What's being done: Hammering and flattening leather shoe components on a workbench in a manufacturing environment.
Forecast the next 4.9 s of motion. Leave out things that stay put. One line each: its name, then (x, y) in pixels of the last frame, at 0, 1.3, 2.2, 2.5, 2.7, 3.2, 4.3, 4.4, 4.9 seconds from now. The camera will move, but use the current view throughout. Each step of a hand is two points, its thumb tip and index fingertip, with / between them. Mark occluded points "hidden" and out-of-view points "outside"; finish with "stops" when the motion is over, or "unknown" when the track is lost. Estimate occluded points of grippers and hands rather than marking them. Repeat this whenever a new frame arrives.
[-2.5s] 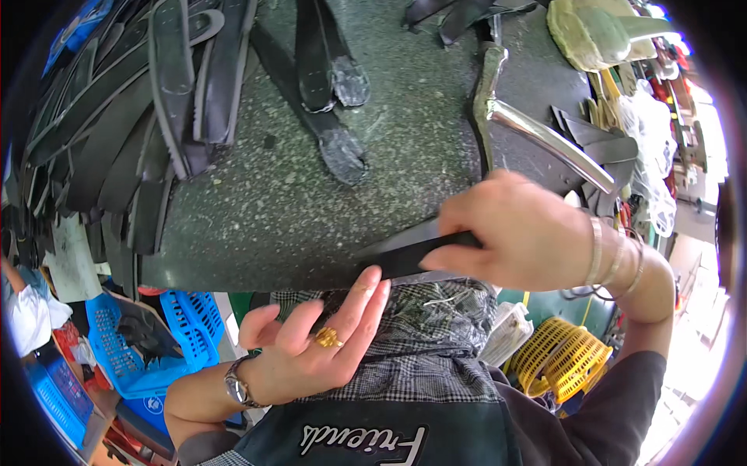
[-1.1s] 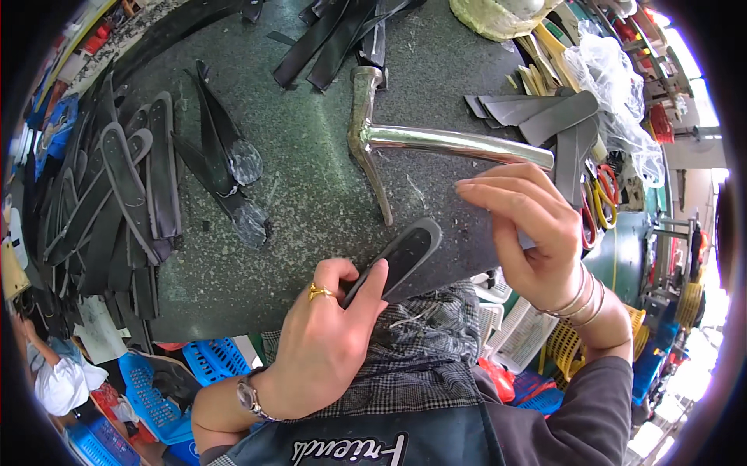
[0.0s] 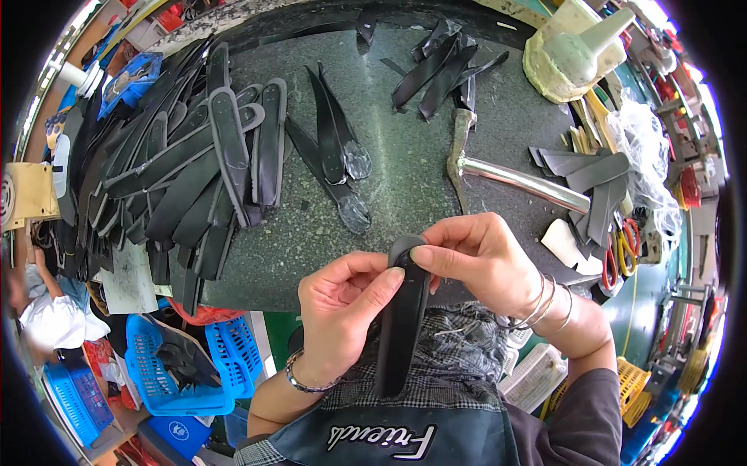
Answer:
metal hammer: (490, 171) (481, 168) (429, 299) (432, 302) (435, 302) (408, 272) (395, 280) (397, 284) (566, 202)
black leather strap with gray border: (403, 315) (395, 283) (373, 291) (367, 284) (375, 286) (365, 284) (351, 283) (353, 284) (420, 289)
left hand: (390, 278)/(392, 259) (349, 286)/(330, 253) (337, 307)/(343, 291) (350, 294)/(338, 266) (349, 301)/(340, 269) (346, 305)/(338, 277) (339, 301)/(329, 299) (341, 301)/(329, 294) (360, 289)/(363, 271)
right hand: (417, 253)/(408, 256) (488, 184)/(478, 131) (422, 307)/(421, 280) (425, 300)/(429, 282) (433, 303)/(427, 281) (393, 280)/(394, 251) (382, 276)/(376, 251) (381, 276)/(376, 251) (536, 224)/(543, 204)

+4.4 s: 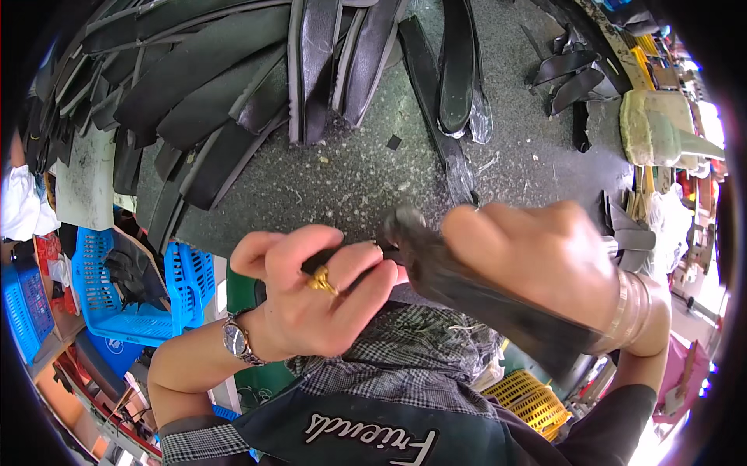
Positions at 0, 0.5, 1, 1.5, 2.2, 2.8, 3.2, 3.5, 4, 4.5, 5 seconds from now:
metal hammer: (479, 289) (634, 269) (594, 294) (566, 257) (598, 195) (615, 194) (613, 185) (642, 198) (645, 240) (639, 277) (587, 305)
black leather strap with gray border: (388, 254) (474, 289) (462, 294) (456, 275) (456, 287) outside outside stops
black leather strip with folded edges: outside outside outside outside outside outside outside outside (556, 163) (512, 254) (494, 253)
black leather strip with glued tip: (435, 116) (435, 116) (435, 116) (435, 116) (435, 116) (435, 116) (355, 106) (405, 116) stops
left hand: (380, 278)/(376, 272) (423, 277)/(447, 262) (435, 279)/(488, 252) (426, 329)/(453, 307) (429, 327)/(464, 311) (172, 2)/outside (332, 174)/(380, 129) (554, 34)/(546, 23) (527, 190)/(551, 183) (514, 250)/(546, 262) (465, 270)/(475, 259)
right hand: (456, 270)/(473, 243) (603, 273)/(619, 261) (576, 293)/(586, 284) (539, 261)/(543, 248) (595, 199)/(607, 185) (602, 200)/(608, 186) (587, 196)/(591, 189) (618, 204)/(617, 197) (634, 249)/(626, 235) (620, 288)/(621, 271) (572, 311)/(582, 290)

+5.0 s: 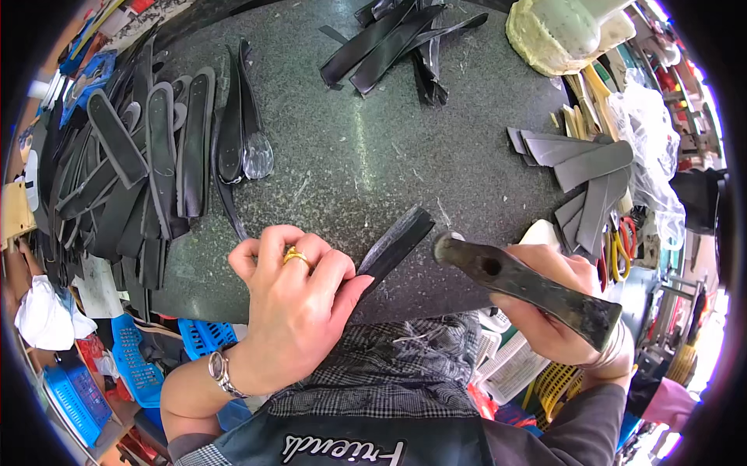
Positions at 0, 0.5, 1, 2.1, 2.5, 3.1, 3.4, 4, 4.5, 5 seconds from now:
metal hammer: (519, 282) (500, 272) (506, 248) (464, 296) (450, 319) (499, 228) (485, 245) (449, 267) (433, 274) (462, 286)
black leather strip with folded edges: (379, 259) (375, 258) (383, 265) (385, 284) (378, 300) (390, 265) (392, 267) (379, 282) (366, 292) (383, 264)
left hand: (354, 284)/(345, 273) (384, 263)/(402, 226) (373, 267)/(401, 238) (357, 308)/(366, 281) (350, 306)/(357, 291) (363, 287)/(366, 261) (358, 287)/(366, 266) (349, 305)/(349, 282) (341, 316)/(339, 299) (353, 276)/(353, 263)
right hand: (500, 295)/(503, 265) (496, 279)/(486, 241) (494, 257)/(498, 228) (460, 281)/(455, 250) (455, 288)/(456, 273) (473, 250)/(474, 222) (461, 254)/(462, 240) (445, 278)/(451, 262) (412, 300)/(431, 258) (454, 284)/(454, 262)

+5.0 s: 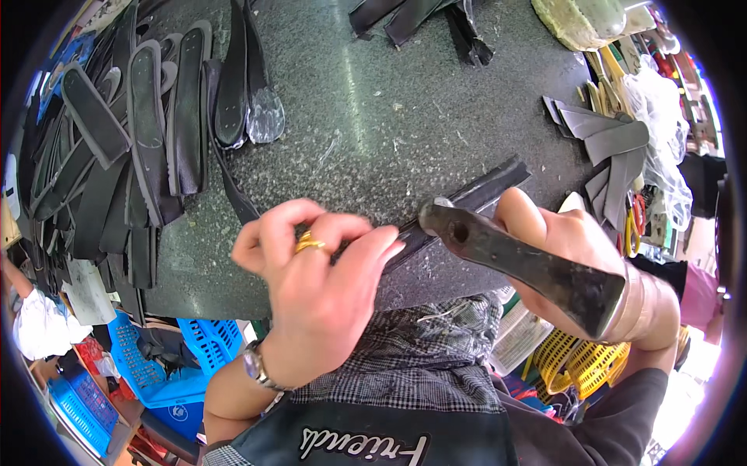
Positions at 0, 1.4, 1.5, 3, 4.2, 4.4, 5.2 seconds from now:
metal hammer: (514, 259) (523, 272) (519, 275) (507, 266) (504, 265) (503, 267) (496, 271)
black leather strip with folded edges: (411, 235) (415, 242) (414, 241) (414, 239) (423, 246) (423, 245) (418, 250)
right hand: (503, 256)/(508, 232) (484, 285)/(495, 252) (485, 287)/(497, 257) (503, 262)/(517, 233) (485, 255)/(511, 228) (488, 256)/(510, 233) (484, 241)/(501, 227)

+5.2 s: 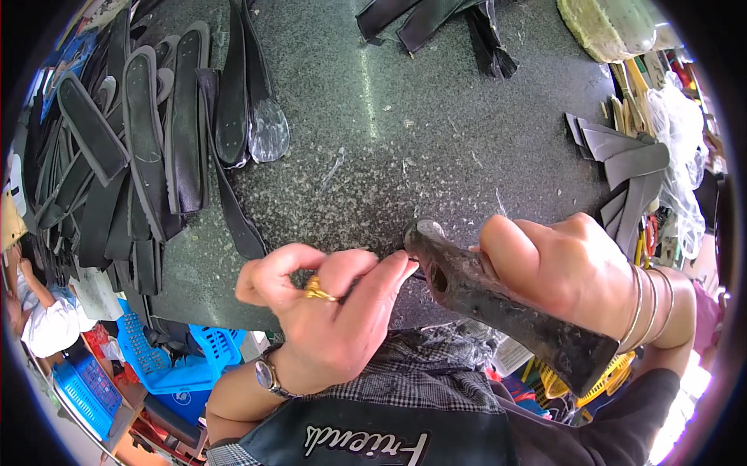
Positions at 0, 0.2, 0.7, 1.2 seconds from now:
metal hammer: (496, 303) (505, 290) (500, 303) (491, 302)
black leather strip with folded edges: (420, 273) (430, 271) (416, 266) (404, 261)
left hand: (384, 274)/(389, 258) (391, 274)/(388, 257) (390, 296)/(396, 282) (392, 306)/(400, 299)
right hand: (488, 270)/(506, 260) (497, 275)/(511, 255) (491, 273)/(510, 258) (476, 285)/(504, 255)

